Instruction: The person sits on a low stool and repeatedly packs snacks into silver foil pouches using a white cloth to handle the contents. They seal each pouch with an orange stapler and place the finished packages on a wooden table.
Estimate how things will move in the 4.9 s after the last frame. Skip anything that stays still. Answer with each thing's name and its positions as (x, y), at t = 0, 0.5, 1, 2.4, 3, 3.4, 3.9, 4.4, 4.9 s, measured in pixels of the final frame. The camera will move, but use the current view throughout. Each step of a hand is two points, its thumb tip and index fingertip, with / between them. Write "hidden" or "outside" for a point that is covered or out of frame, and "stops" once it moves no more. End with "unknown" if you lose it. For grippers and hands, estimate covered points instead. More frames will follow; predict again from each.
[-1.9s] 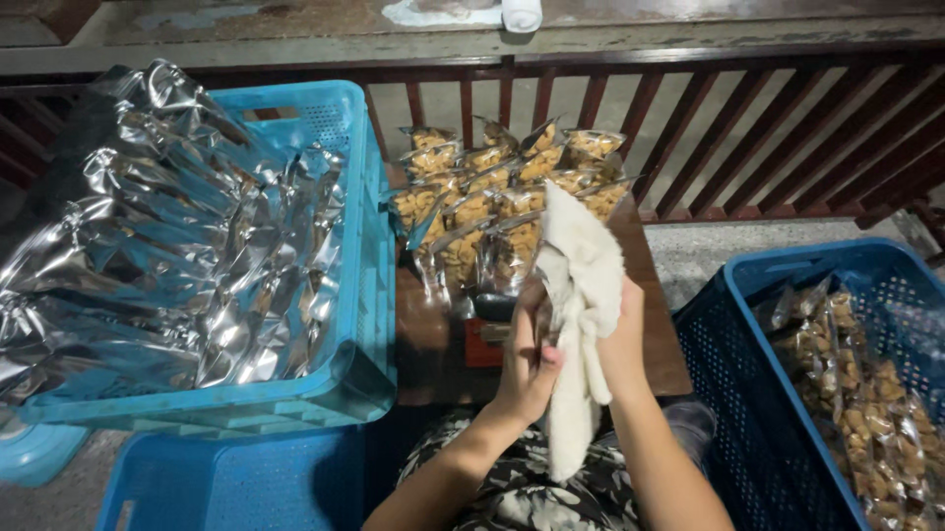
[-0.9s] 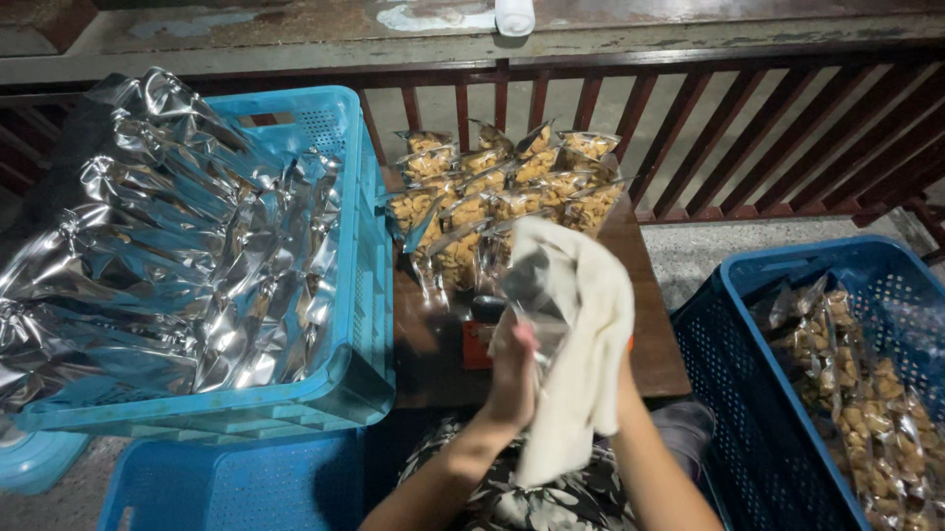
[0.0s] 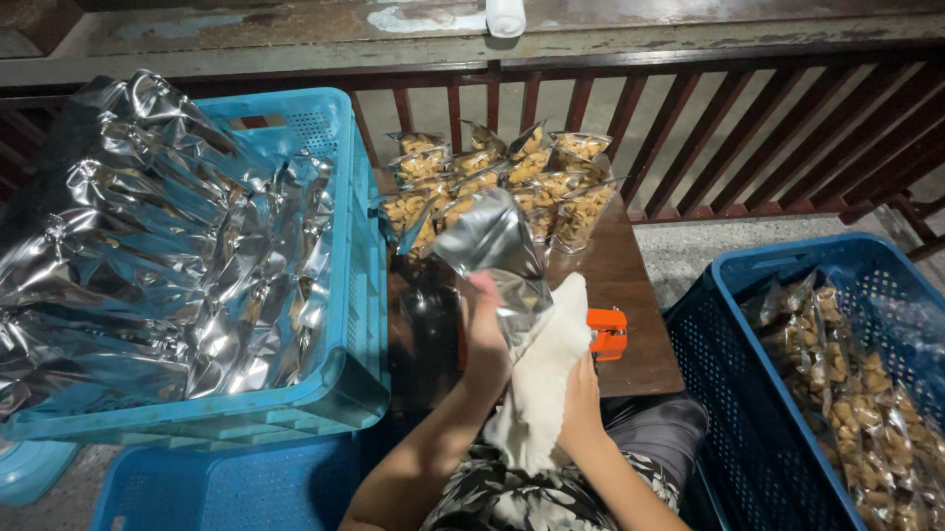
white cloth: (543, 376) (583, 382) (551, 341) (612, 296) (604, 279) (570, 311) (439, 240) (501, 254) (521, 318)
foil snack pouch: (499, 265) (531, 294) (514, 282) (589, 227) (564, 224) stops
foil snack pouch: hidden hidden hidden hidden hidden hidden (105, 110) (115, 93) (176, 137)
left hand: (484, 281)/(492, 271) (469, 277)/(481, 259) (500, 296)/(537, 279) (593, 238)/(575, 226) (593, 267)/(585, 255) (562, 255)/(562, 239) (296, 168)/(301, 165) (113, 95)/(109, 113) (172, 88)/(185, 107)
right hand: (529, 365)/(553, 325) (566, 387)/(581, 350) (534, 306)/(552, 259) (577, 242)/(579, 223) (619, 240)/(623, 228) (574, 281)/(551, 270) (488, 172)/(445, 180) (534, 223)/(504, 214) (540, 250)/(520, 238)

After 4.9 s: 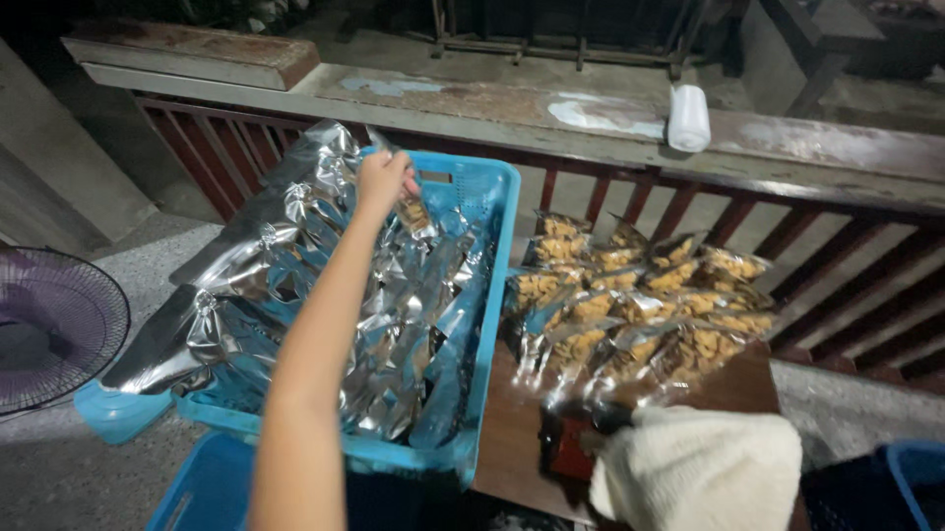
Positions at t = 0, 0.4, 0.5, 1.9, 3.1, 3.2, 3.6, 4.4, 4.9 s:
white cloth: (701, 469) (715, 494) (733, 517) outside outside outside outside (827, 522) (810, 529)
foil snack pouch: (405, 199) (751, 436) outside outside outside outside outside outside outside
left hand: (403, 154)/(406, 170) (634, 394)/(617, 402) (707, 484)/(701, 494) (741, 477)/(725, 480) (756, 506)/(769, 506) (765, 512)/(766, 505) (742, 499)/(750, 497) (761, 500)/(785, 496) (687, 445)/(705, 431)
right hand: (748, 403)/(716, 379) (758, 509)/(737, 474) (756, 516)/(740, 480) outside outside/(812, 530) outside/(800, 530) outside/(819, 524) outside/(777, 502) outside/(770, 512)

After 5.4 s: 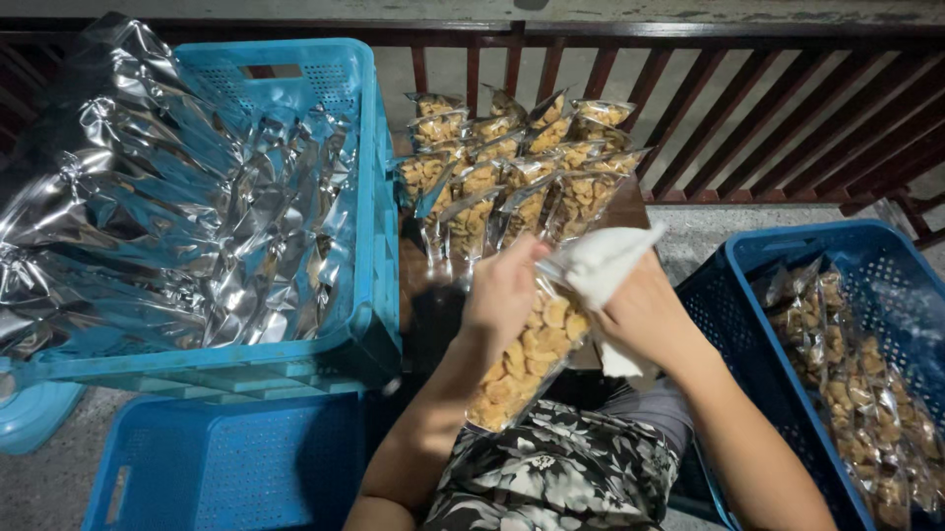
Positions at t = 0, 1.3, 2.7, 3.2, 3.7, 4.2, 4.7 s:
white cloth: (602, 273) (578, 280) (620, 291) (601, 375) (672, 261) (607, 269) (614, 270)
foil snack pouch: (529, 351) (562, 346) (586, 317) (598, 249) (605, 214) (585, 221) (565, 223)
left hand: (525, 258)/(544, 250) (570, 308)/(571, 275) (575, 282)/(597, 279) (581, 208)/(590, 198) (593, 204)/(610, 189) (571, 207)/(575, 184) (590, 238)/(587, 246)
right hand: (577, 291)/(571, 274) (563, 280)/(566, 242) (587, 298)/(598, 269) (606, 367)/(616, 357) (663, 243)/(686, 246) (594, 225)/(605, 216) (647, 241)/(642, 233)

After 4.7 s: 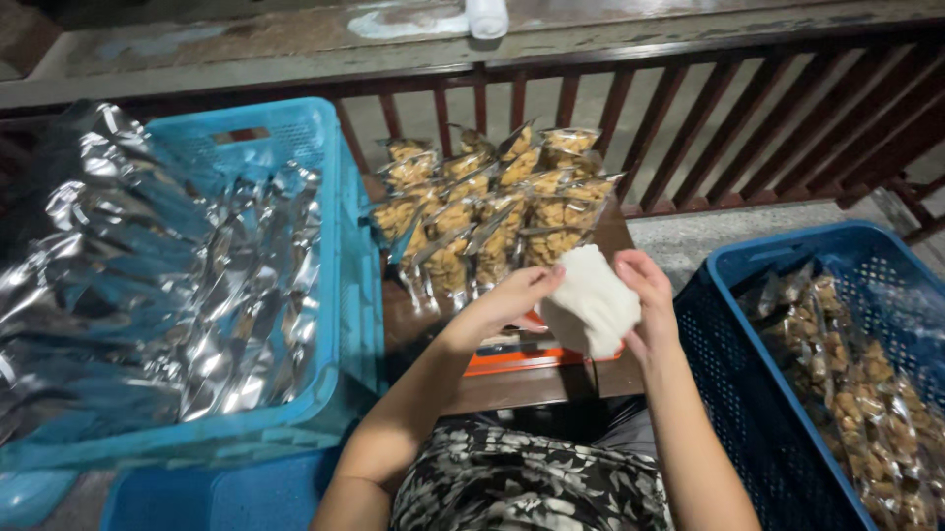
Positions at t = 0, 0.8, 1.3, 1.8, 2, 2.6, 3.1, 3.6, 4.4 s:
white cloth: (591, 302) (486, 327) (376, 317) (363, 360) (441, 324) (596, 391) (616, 391) (575, 373) (553, 359)
foil snack pouch: hidden outside outside (15, 406) (170, 377) (510, 432) (513, 446) (523, 473) (516, 466)
left hand: (560, 275)/(561, 280) (475, 312)/(489, 311) outside (115, 405)/(113, 421) (351, 401)/(333, 394) (512, 343)/(493, 319) (518, 336)/(519, 352) (531, 359)/(542, 356) (521, 350)/(532, 335)
right hand: (616, 275)/(612, 266) (464, 343)/(463, 300) (347, 347)/(335, 301) (341, 392)/(321, 363) (393, 369)/(378, 343) (594, 368)/(583, 346) (579, 395)/(586, 363) (569, 383)/(566, 339) (561, 380)/(549, 352)

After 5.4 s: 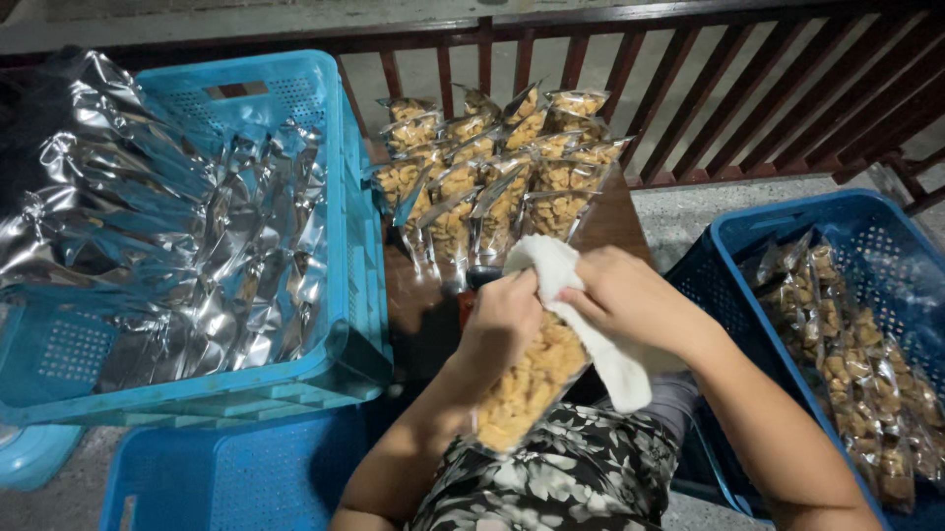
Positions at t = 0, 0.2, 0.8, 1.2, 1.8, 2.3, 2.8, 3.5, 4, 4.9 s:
white cloth: (579, 310) (575, 315) (584, 323) (619, 261) (521, 335) (560, 265) (544, 259) (559, 355) (554, 318) (489, 287)
foil snack pouch: (532, 376) (521, 374) (526, 368) (546, 328) (515, 259) (540, 325) (535, 312) (519, 244) (522, 295) (434, 243)
left hand: (537, 295)/(538, 294) (525, 297)/(530, 292) (521, 278)/(534, 261) (513, 231)/(525, 230) (517, 251)/(538, 240) (532, 299)/(523, 257) (534, 305)/(510, 259) (453, 228)/(471, 209) (514, 286)/(536, 257) (437, 226)/(435, 201)
right hand: (562, 299)/(574, 286) (554, 301)/(558, 282) (553, 293)/(550, 266) (605, 278)/(593, 269) (521, 373)/(527, 311) (563, 252)/(547, 229) (520, 288)/(545, 224) (587, 332)/(586, 301) (525, 295)/(549, 238) (463, 239)/(462, 199)

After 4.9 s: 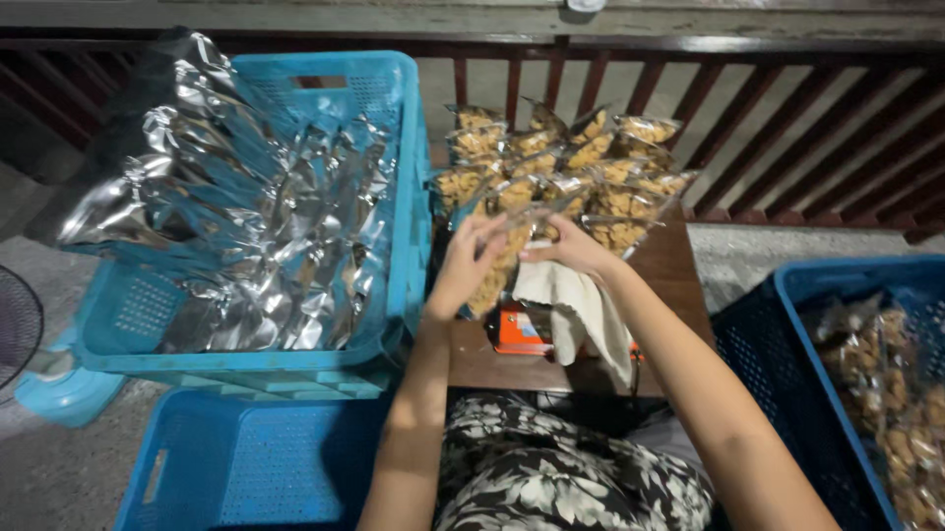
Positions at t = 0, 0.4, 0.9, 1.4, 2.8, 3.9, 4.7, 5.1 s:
white cloth: (576, 310) (576, 310) (553, 312) (465, 329) (647, 328) (678, 432) (640, 415) (635, 415)
foil snack pouch: (502, 258) (477, 260) (487, 266) stops
foil snack pouch: (133, 218) (133, 218) (133, 218) (133, 218) (599, 306) (584, 427) (578, 469) (578, 473)
left hand: (502, 241)/(504, 216) (459, 254)/(455, 241) (507, 286)/(490, 267) (428, 242)/(429, 224) (636, 352)/(616, 295) (591, 330)/(586, 310) (592, 338)/(613, 317) (595, 333)/(612, 316)
right hand: (524, 256)/(526, 217) (498, 267)/(493, 230) (541, 261)/(536, 252) (519, 317)/(508, 285) (631, 315)/(614, 289) (653, 356)/(688, 317) (626, 357)/(610, 335) (624, 359)/(612, 337)

